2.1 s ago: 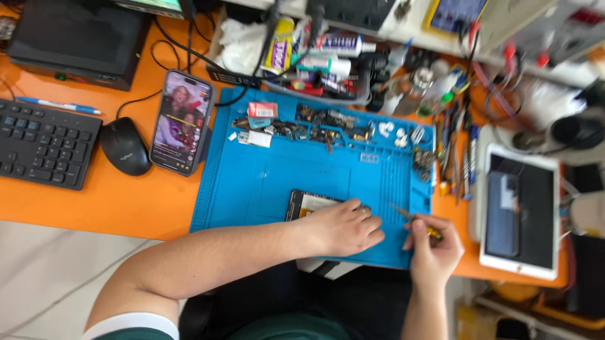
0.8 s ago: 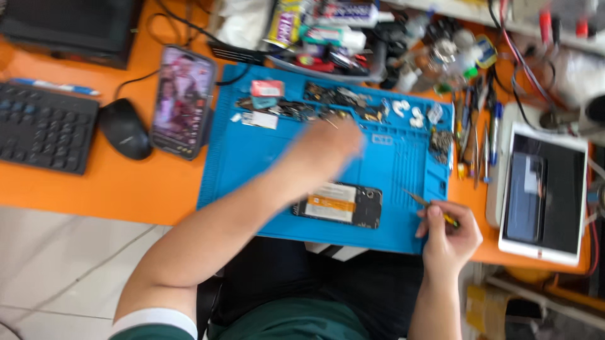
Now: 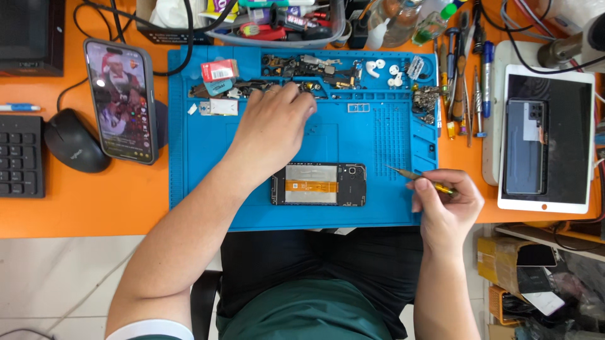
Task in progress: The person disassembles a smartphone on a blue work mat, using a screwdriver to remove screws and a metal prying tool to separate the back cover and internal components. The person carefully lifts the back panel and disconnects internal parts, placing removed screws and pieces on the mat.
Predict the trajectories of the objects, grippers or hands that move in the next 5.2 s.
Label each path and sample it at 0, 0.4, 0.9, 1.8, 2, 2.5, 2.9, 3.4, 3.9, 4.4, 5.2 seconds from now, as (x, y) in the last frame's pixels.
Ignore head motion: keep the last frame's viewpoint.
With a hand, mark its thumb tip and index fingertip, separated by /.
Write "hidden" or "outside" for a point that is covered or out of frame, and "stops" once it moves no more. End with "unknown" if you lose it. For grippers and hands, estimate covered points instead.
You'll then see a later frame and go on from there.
yellow-handled precision screwdriver: (428, 183) (442, 155) (442, 162) (384, 166) (384, 168) (365, 160) (355, 160) (377, 164) (399, 168) (420, 171) (383, 193)
left hand: (309, 110)/(308, 110) (376, 178)/(378, 173) (417, 314)/(422, 311) (340, 212)/(345, 190) (339, 212)/(344, 189) (342, 216)/(347, 189) (342, 219)/(346, 189) (342, 218)/(345, 190) (327, 181)/(332, 164) (334, 164)/(336, 162) (344, 161)/(342, 156)
right hand: (417, 176)/(425, 173) (428, 143)/(437, 145) (438, 149)/(441, 154) (367, 157)/(364, 160) (365, 161)/(363, 163) (347, 162)/(360, 139) (360, 165)/(367, 165) (347, 171)/(348, 158) (363, 169)/(359, 166) (407, 168)/(406, 165) (369, 191)/(364, 187)

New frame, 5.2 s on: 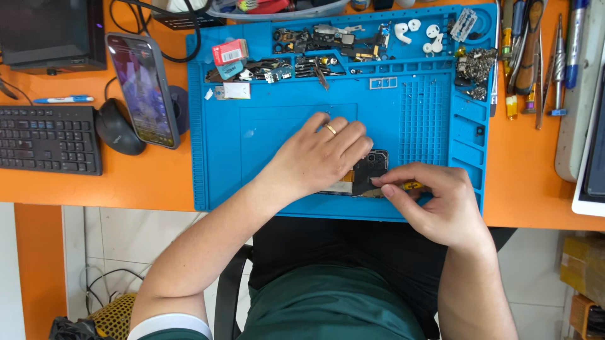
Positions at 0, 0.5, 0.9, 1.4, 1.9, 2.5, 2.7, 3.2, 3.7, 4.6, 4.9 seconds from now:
yellow-handled precision screwdriver: (402, 187) (410, 185) (407, 185) (440, 180) (500, 188) (423, 233) (421, 235) (398, 223) (395, 219) (426, 155) (390, 135)
opened smartphone with orange flex cable: (340, 174) (340, 174) (340, 174) (341, 170) (347, 187) (349, 199) (350, 200) (352, 197) (352, 191) (248, 147) (287, 158)
black motherboard cover plate: (371, 171) (371, 171) (371, 171) (372, 171) (376, 186) (379, 199) (380, 200) (381, 196) (382, 189) (395, 126) (372, 106)
left hand: (361, 148)/(359, 142) (316, 102)/(317, 103) (316, 114)/(315, 101) (354, 197)/(345, 143) (347, 193)/(334, 187) (329, 192)/(345, 194) (329, 193)/(342, 198) (324, 190)/(343, 194) (328, 189)/(338, 189) (230, 152)/(236, 149) (269, 158)/(269, 157)
right hand: (385, 184)/(378, 179) (388, 183)/(382, 179) (389, 184)/(384, 180) (431, 174)/(443, 149) (502, 177)/(470, 194) (391, 202)/(395, 203) (393, 201)/(396, 203) (374, 205)/(400, 201) (368, 204)/(405, 196) (395, 132)/(420, 99) (377, 124)/(371, 100)

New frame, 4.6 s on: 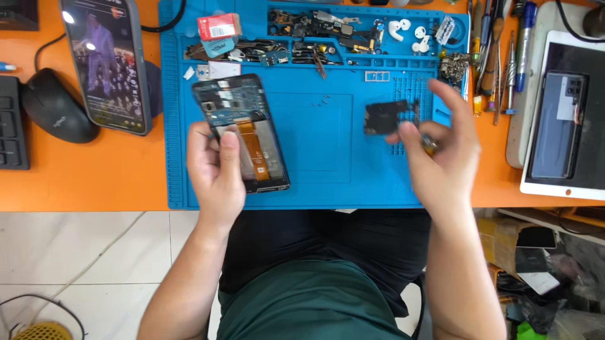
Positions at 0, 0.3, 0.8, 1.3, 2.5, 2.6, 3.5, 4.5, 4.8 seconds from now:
yellow-handled precision screwdriver: (427, 144) (391, 125) (364, 203) (394, 183) (427, 174) (423, 176) (409, 177) (395, 182) (387, 185)
opened smartphone with orange flex cable: (242, 134) (288, 147) (296, 158) (327, 173) (316, 158) stops
black motherboard cover plate: (390, 117) (366, 97) (370, 102) stops
left hand: (230, 139)/(232, 136) (273, 146)/(272, 145) (290, 165)/(282, 157) (346, 200)/(364, 171) (356, 194)/(360, 168) (355, 194)/(360, 167) (352, 193)/(358, 172) (350, 192)/(351, 180) (350, 194)/(351, 182)
right hand: (401, 121)/(422, 92) (377, 114)/(374, 90) (340, 203)/(334, 176) (373, 177)/(363, 156) (407, 166)/(404, 160) (400, 168)/(399, 162) (390, 169)/(386, 167) (377, 171)/(376, 174) (363, 175)/(367, 175)

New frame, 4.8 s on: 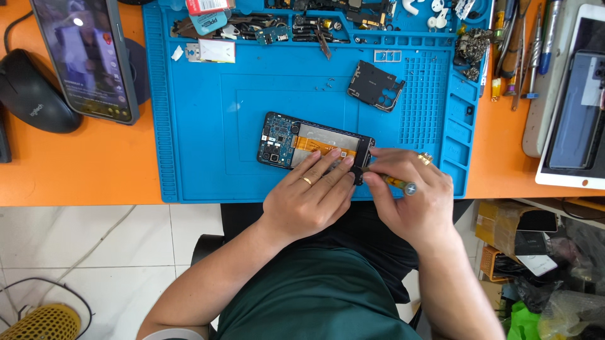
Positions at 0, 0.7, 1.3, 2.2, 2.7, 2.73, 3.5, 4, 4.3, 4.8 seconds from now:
yellow-handled precision screwdriver: (391, 180) hidden hidden (354, 190) (376, 178) (376, 178) (368, 176) (371, 177) (373, 177) (378, 175)
left hand: (352, 188)/(353, 176) (352, 196)/(348, 180) (353, 193)/(350, 179) (352, 180)/(348, 173) (346, 181)/(354, 171) (346, 180)/(353, 171) (363, 167)/(361, 152) (346, 133)/(343, 136) (312, 75)/(312, 84) (325, 76)/(315, 50)
right hand: (367, 169)/(370, 169) (397, 170)/(378, 181) (370, 193)/(359, 166) (371, 203)/(369, 197) (381, 186)/(386, 182) (381, 186)/(387, 182) (400, 172)/(400, 194) (373, 179)/(407, 195) (388, 185)/(402, 191) (378, 182)/(410, 189)

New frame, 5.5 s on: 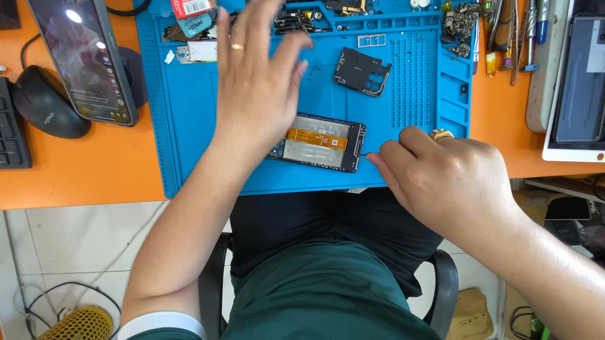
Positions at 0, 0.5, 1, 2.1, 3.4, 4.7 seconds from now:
left hand: (300, 61)/(306, 45) (345, 154)/(329, 112) (355, 126)/(314, 58) (361, 156)/(358, 153) (272, 86)/(275, 78) (352, 169)/(354, 138)
right hand: (371, 158)/(404, 166) (366, 159)/(408, 171) (363, 167)/(382, 172) (386, 177)/(371, 157) (433, 136)/(434, 132) (356, 125)/(396, 136)

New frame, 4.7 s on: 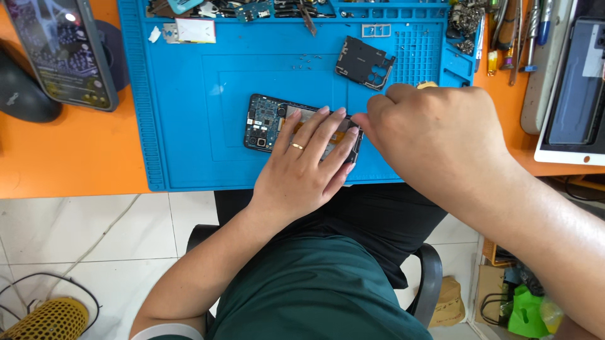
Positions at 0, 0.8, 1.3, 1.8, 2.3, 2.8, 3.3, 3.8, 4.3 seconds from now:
yellow-handled precision screwdriver: hidden hidden (365, 122) (375, 124) (386, 127) (384, 121) (381, 118) (374, 119) (375, 117)
left hand: (351, 162)/(355, 131) (348, 156)/(345, 133) (346, 155)/(334, 137) (353, 161)/(341, 123) (350, 123)/(348, 124) (352, 126)/(353, 122) (354, 134)/(359, 125) stops
right hand: (358, 116)/(399, 130) (386, 119)/(379, 118) (375, 127)/(369, 122) (375, 129)/(375, 117) (393, 127)/(393, 130) (392, 119)/(391, 123) (385, 114)/(392, 123) (381, 112)/(420, 132) (388, 116)/(405, 119)

